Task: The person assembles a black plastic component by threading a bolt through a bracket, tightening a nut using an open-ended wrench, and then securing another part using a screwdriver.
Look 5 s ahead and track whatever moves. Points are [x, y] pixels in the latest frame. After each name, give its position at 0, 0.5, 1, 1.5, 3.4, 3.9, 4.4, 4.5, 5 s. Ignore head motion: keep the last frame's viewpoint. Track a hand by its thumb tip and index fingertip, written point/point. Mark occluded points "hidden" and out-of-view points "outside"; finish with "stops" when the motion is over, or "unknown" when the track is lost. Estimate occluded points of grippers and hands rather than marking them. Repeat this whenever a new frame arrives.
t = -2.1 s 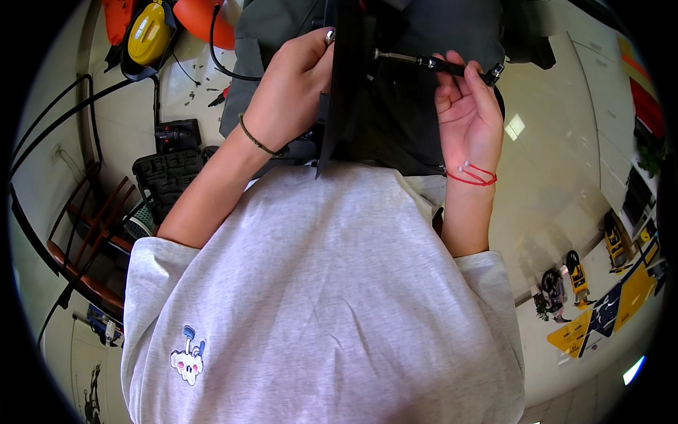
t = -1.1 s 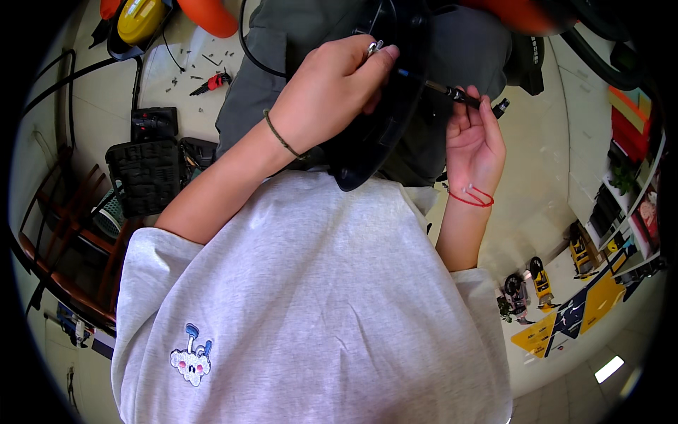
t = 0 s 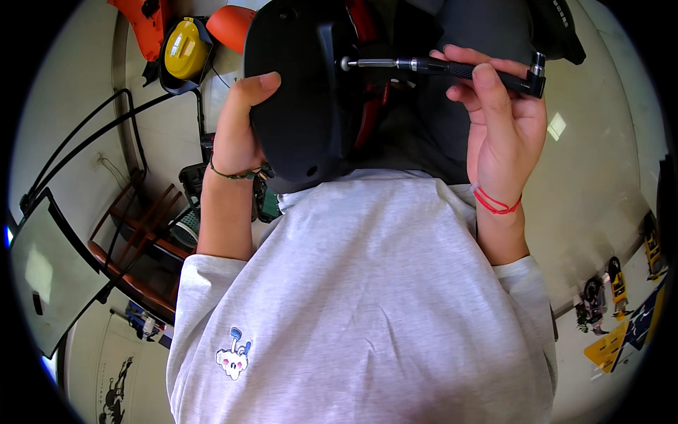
black plastic housing with red tail light: [312, 90] [305, 86] [291, 90] [310, 89] [408, 57] stops
black-handled ratchet screwdriver: [445, 68] [537, 93] [346, 82] [454, 37] [474, 111] [474, 122] [472, 129] [466, 128] [455, 128]
silver open-ended wrench: hidden hidden hidden hidden [399, 102] [412, 122] [404, 124] [404, 127] [393, 132]
black slotted metal bracket: hidden hidden hidden hidden [453, 139] [451, 151] [447, 159] [442, 159] [433, 165]
silver bolt: [346, 64] [328, 65] [330, 68] [395, 30] [435, 107] [437, 125] [436, 136] [433, 137] [417, 148]
left hand: [263, 74]/[303, 57] [237, 78]/[273, 48] [238, 73]/[279, 51] [236, 80]/[275, 55] [424, 106]/[426, 109] [429, 129]/[420, 122] [427, 138]/[428, 124] [427, 139]/[429, 124] [417, 158]/[413, 144]
right hand: [489, 71]/[482, 57] [590, 64]/[564, 30] [353, 107]/[331, 61] [410, 33]/[407, 18] [441, 122]/[446, 112] [440, 139]/[442, 128] [446, 146]/[444, 139] [443, 148]/[441, 141] [431, 153]/[428, 143]

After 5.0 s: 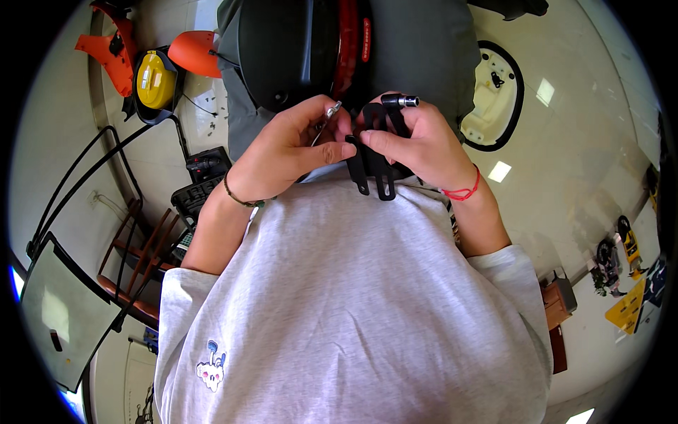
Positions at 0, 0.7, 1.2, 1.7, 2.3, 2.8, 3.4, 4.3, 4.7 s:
black-handled ratchet screwdriver: [394, 106] [376, 115] [361, 132] [360, 130] [417, 91] [401, 88] [389, 122] [394, 150] [384, 141]
silver open-ended wrench: [321, 127] [307, 137] [295, 148] [301, 156] [277, 146] [349, 148] [340, 151] [334, 149] [332, 153]
black slotted metal bracket: [374, 152] [364, 153] [356, 163] [353, 165] [387, 119] [367, 116] [326, 107] [318, 105] [327, 104]
silver bolt: [353, 138] [339, 147] [329, 160] [327, 168] [375, 110] [342, 96] [280, 93] [270, 90] [298, 97]
left hand: [352, 149]/[347, 134] [335, 161]/[332, 145] [325, 170]/[319, 156] [326, 182]/[315, 164] [283, 105]/[319, 123] [322, 66]/[379, 76] [307, 95]/[378, 74] [308, 108]/[386, 72] [336, 117]/[376, 88]
right hand: [370, 139]/[367, 129] [356, 150]/[352, 139] [351, 164]/[345, 152] [349, 171]/[338, 153] [372, 128]/[380, 116] [350, 120]/[361, 93] [382, 119]/[375, 100] [379, 121]/[375, 110] [357, 147]/[373, 134]

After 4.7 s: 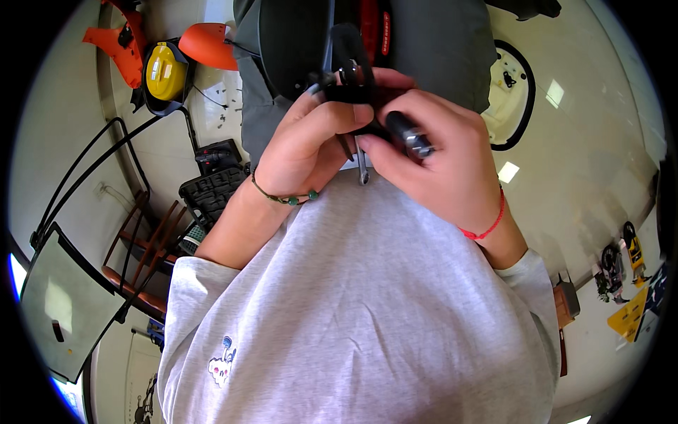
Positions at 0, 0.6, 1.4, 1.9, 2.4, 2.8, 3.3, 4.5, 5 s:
black-handled ratchet screwdriver: [407, 134] [474, 146] [466, 98] [450, 111] [418, 95] [409, 155] [405, 151] [403, 159] [409, 173]
silver open-ended wrench: [355, 143] [317, 128] [317, 127] [314, 126] [285, 113] [299, 103] [293, 109] [305, 136] [292, 132]
black slotted metal bracket: [351, 93] [328, 103] [325, 104] [320, 103] [304, 104] [341, 121] [342, 122] [344, 162] [344, 159]
silver bolt: [321, 86] [333, 64] [345, 69] [340, 68] [309, 56] [347, 84] [343, 89] [353, 124] [355, 118]
left hand: [361, 107]/[399, 80] [324, 80]/[346, 54] [312, 83]/[325, 60] [308, 83]/[322, 58] [290, 78]/[299, 50] [323, 102]/[329, 66] [325, 110]/[326, 72] [331, 150]/[337, 105] [333, 148]/[327, 96]
right hand: [379, 138]/[396, 126] [440, 120]/[420, 98] [565, 148]/[513, 96] [525, 171]/[487, 114] [484, 117]/[457, 111] [428, 158]/[396, 157] [413, 150]/[387, 157] [409, 162]/[393, 147] [416, 172]/[389, 171]

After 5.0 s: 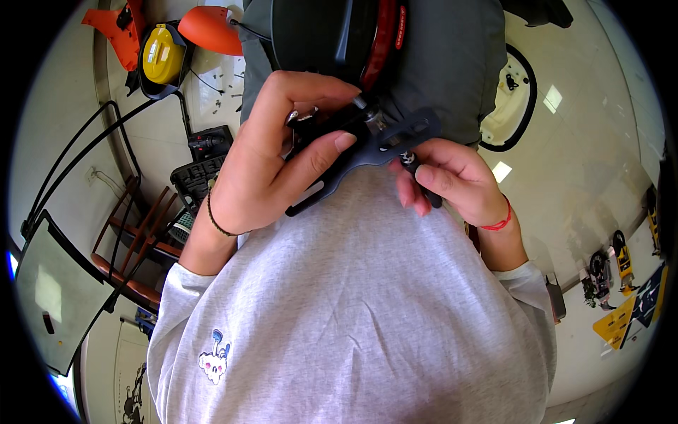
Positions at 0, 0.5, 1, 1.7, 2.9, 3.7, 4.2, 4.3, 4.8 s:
black-handled ratchet screwdriver: [416, 172] [410, 165] [407, 166] [413, 168] [401, 151] [426, 158] [472, 132] [475, 123] [437, 106]
silver open-ended wrench: [302, 122] [287, 111] [283, 107] [279, 104] [294, 112] [310, 119] [294, 129] [278, 125] [263, 122]
black slotted metal bracket: [355, 154] [346, 136] [344, 133] [338, 127] [352, 142] [365, 147] [325, 130] [297, 120] [259, 97]
silver bolt: [369, 112] [355, 95] [353, 92] [350, 88] [368, 106] [397, 108] hidden hidden hidden
left hand: [343, 141]/[342, 87] [330, 124]/[334, 80] [326, 118]/[324, 72] [321, 109]/[324, 73] [338, 121]/[351, 86] [349, 128]/[367, 98] [311, 114]/[327, 86] [279, 103]/[298, 76] [242, 91]/[262, 60]
right hand: [423, 171]/[395, 168] [425, 160]/[389, 171] [416, 168]/[388, 161] [426, 164]/[389, 171] [402, 168]/[400, 143] [408, 158]/[409, 138] [446, 124]/[441, 122] [446, 115]/[444, 111] [415, 100]/[417, 93]

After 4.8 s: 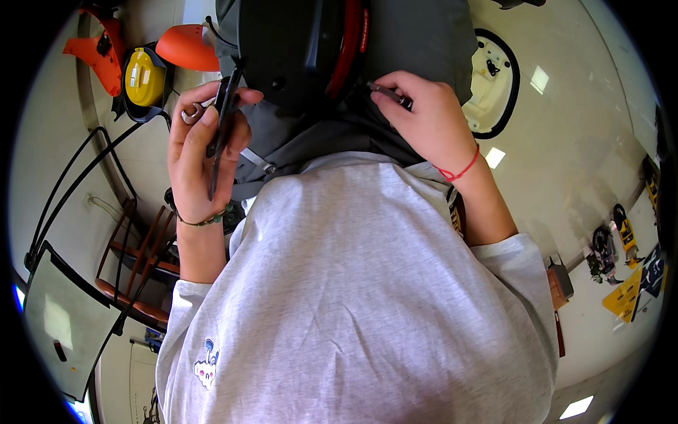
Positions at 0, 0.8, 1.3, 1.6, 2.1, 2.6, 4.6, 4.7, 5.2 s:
black plastic housing with red tail light: [300, 49] [300, 49] [296, 31] [264, 43] [456, 71] [566, 163] hidden hidden hidden
black-handled ratchet screwdriver: [405, 102] [468, 133] [456, 97] [436, 81] [557, 137] hidden [313, 9] [314, 6] [582, 121]
silver open-ended wrench: [231, 142] [217, 139] [235, 101] [169, 105] [331, 75] [511, 154] [201, 118] [194, 116] [209, 114]
black slotted metal bracket: [225, 119] [406, 134] [437, 92] [426, 75] [547, 152] [572, 215] [269, 11] [273, 11] [588, 80]
left hand: [208, 116]/[223, 83] [261, 101]/[267, 96] [261, 53]/[267, 62] [190, 84]/[208, 54] [440, 115]/[439, 99] [540, 174]/[532, 177] [197, 73]/[220, 59] [190, 76]/[212, 58] [208, 55]/[223, 62]
right hand: [381, 99]/[384, 91] [426, 135]/[423, 117] [448, 76]/[427, 78] [432, 55]/[399, 48] [563, 142]/[547, 131] [575, 216]/[572, 194] [293, 3]/[283, 0] [286, 4]/[279, 1] [593, 91]/[585, 80]

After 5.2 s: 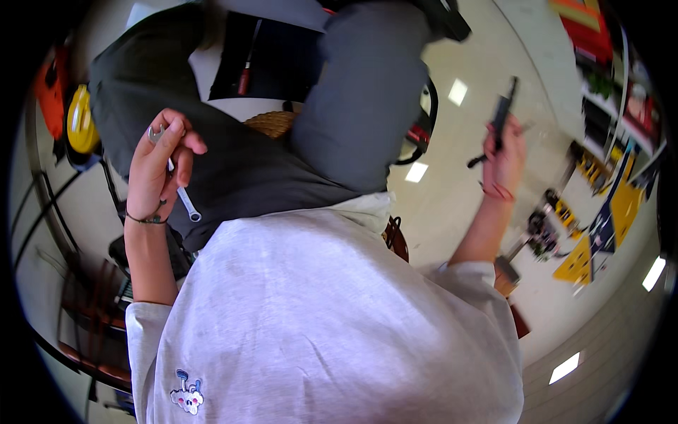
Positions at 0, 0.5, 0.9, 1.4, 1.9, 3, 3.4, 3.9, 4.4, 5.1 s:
black-handled ratchet screwdriver: [496, 148] [449, 125] [386, 101] [276, 78] [287, 52] [271, 53] [223, 88] [342, 210] [370, 247] [364, 236]
silver open-ended wrench: [175, 178] [205, 202] [172, 202] hidden hidden [104, 168] [155, 182] [222, 238] [255, 266] [256, 264]
black slotted metal bracket: [502, 114] [385, 118] [393, 123] hidden hidden hidden hidden hidden hidden hidden
silver bolt with blue thread: hidden hidden hidden hidden hidden hidden [186, 99] [280, 210] [308, 235] [309, 231]
small metal nut: hidden hidden hidden hidden hidden hidden [163, 135] [260, 204] [291, 228] [294, 227]
left hand: [172, 118]/[185, 125] [182, 121]/[198, 129] [141, 146]/[156, 138] [113, 126]/[120, 111] [127, 146]/[127, 149] [124, 155]/[124, 157] [158, 142]/[162, 128] [253, 211]/[256, 194] [286, 237]/[288, 220] [293, 235]/[290, 217]
right hand: [507, 123]/[499, 113] [386, 118]/[385, 114] [397, 108]/[393, 111] [268, 91]/[283, 98] [282, 61]/[286, 61] [262, 61]/[267, 60] [190, 108]/[193, 101] [297, 221]/[295, 200] [326, 241]/[329, 235] [315, 246]/[326, 226]

